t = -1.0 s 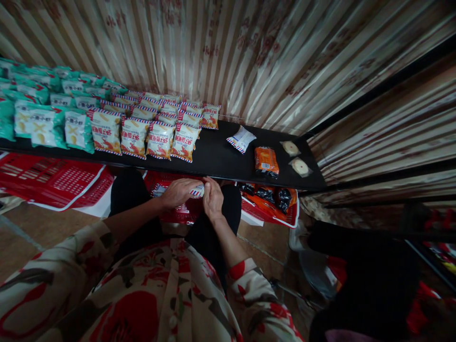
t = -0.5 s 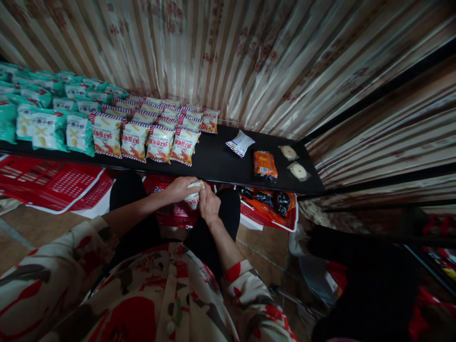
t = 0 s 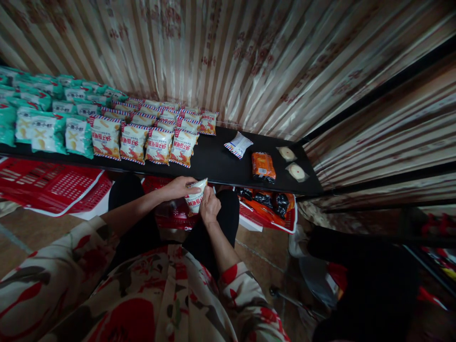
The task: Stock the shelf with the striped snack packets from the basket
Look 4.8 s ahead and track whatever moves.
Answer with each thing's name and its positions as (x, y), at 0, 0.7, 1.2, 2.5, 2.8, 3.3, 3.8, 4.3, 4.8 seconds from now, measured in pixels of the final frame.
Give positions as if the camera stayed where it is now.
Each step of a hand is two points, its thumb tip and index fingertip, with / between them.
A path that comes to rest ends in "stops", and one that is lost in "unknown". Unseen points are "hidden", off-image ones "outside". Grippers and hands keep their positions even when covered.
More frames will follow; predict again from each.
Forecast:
striped snack packet: (196, 195) (201, 189) (202, 186) (210, 173) (209, 170) (213, 163) (214, 154) (215, 146) (215, 135)
left hand: (200, 191)/(200, 188) (200, 176)/(199, 177) (200, 170)/(198, 177) (204, 185)/(204, 178) (202, 179)/(202, 173) (205, 171)/(204, 167) (204, 163)/(203, 158) (205, 161)/(203, 150) (209, 155)/(207, 143)
right hand: (207, 188)/(203, 189) (215, 181)/(207, 184) (210, 184)/(204, 185) (219, 171)/(213, 178) (221, 171)/(212, 175) (213, 170)/(213, 168) (215, 162)/(214, 159) (215, 154)/(215, 152) (217, 143)/(216, 141)

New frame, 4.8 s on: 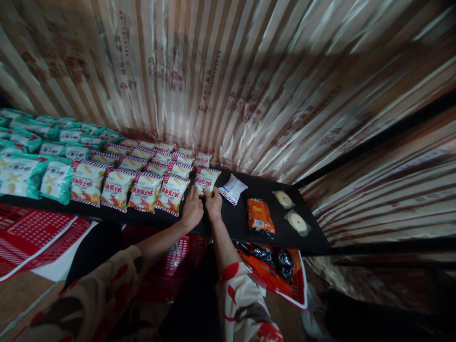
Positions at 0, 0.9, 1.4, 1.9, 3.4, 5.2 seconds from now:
striped snack packet: (206, 181) (204, 173) (202, 172) stops
left hand: (199, 201)/(197, 188) (200, 191)/(200, 182) (200, 189)/(199, 182) (201, 189)/(198, 182) (203, 199)/(202, 192) (149, 250)/(156, 247)
right hand: (207, 190)/(206, 186) (206, 181)/(209, 177) (205, 180)/(208, 174) (205, 180)/(207, 174) (203, 194)/(211, 184) (151, 258)/(147, 248)

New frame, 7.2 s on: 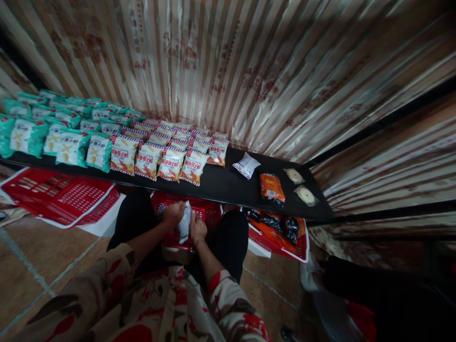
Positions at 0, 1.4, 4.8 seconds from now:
striped snack packet: (185, 222) (193, 221) (190, 231)
left hand: (184, 204)/(183, 208) (189, 214)/(187, 218) (189, 246)/(198, 227)
right hand: (194, 212)/(193, 216) (199, 203)/(198, 213) (195, 222)/(195, 224)

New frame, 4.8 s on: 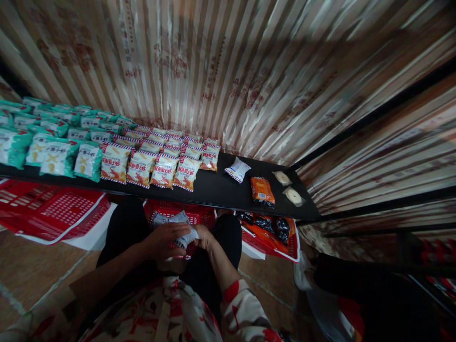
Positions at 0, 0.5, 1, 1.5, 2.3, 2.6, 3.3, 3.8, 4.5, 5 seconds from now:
striped snack packet: (184, 238) (186, 238) (180, 239) (175, 235) (183, 233) (190, 224) (202, 213) (206, 204) (216, 188) (216, 178)
left hand: (184, 253)/(192, 233) (187, 248)/(189, 233) (187, 235)/(186, 229) (185, 218)/(177, 224) (188, 213)/(184, 217) (186, 208)/(189, 208) (196, 216)/(197, 211) (200, 213)/(198, 206) (209, 200)/(207, 194) (208, 190)/(205, 186)

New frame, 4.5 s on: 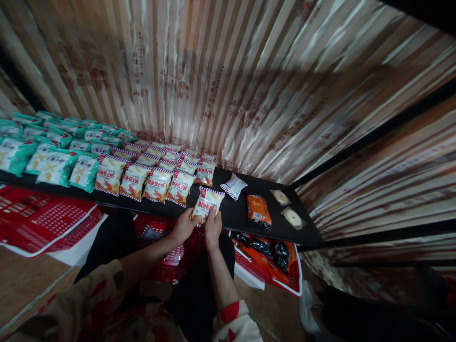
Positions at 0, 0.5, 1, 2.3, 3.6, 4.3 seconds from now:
striped snack packet: (207, 205) (209, 195) (210, 188) (205, 179) (205, 179) (202, 184)
left hand: (200, 217)/(199, 211) (200, 207)/(198, 202) (200, 207)/(199, 192) (197, 205)/(199, 193) (199, 205)/(201, 193) (196, 222)/(201, 211)
right hand: (215, 208)/(209, 212) (216, 198)/(212, 202) (215, 190)/(213, 194) (211, 182)/(210, 185) (206, 191)/(212, 186) (203, 208)/(206, 200)

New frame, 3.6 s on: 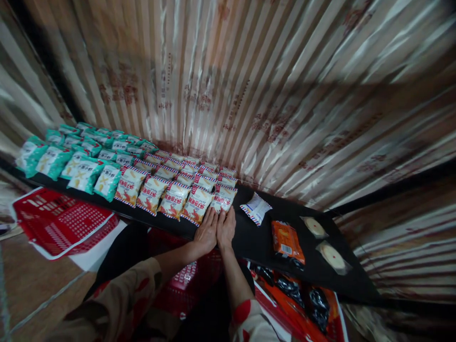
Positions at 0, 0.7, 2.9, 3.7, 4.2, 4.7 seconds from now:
striped snack packet: hidden hidden (182, 265) (178, 275) (178, 279) (188, 271)
left hand: (216, 228)/(218, 214) (212, 248)/(217, 235) (173, 272)/(180, 265) (171, 287)/(183, 264) (177, 279)/(184, 264) (182, 284)/(189, 267)
right hand: (224, 212)/(230, 206) (221, 233)/(223, 223) unknown

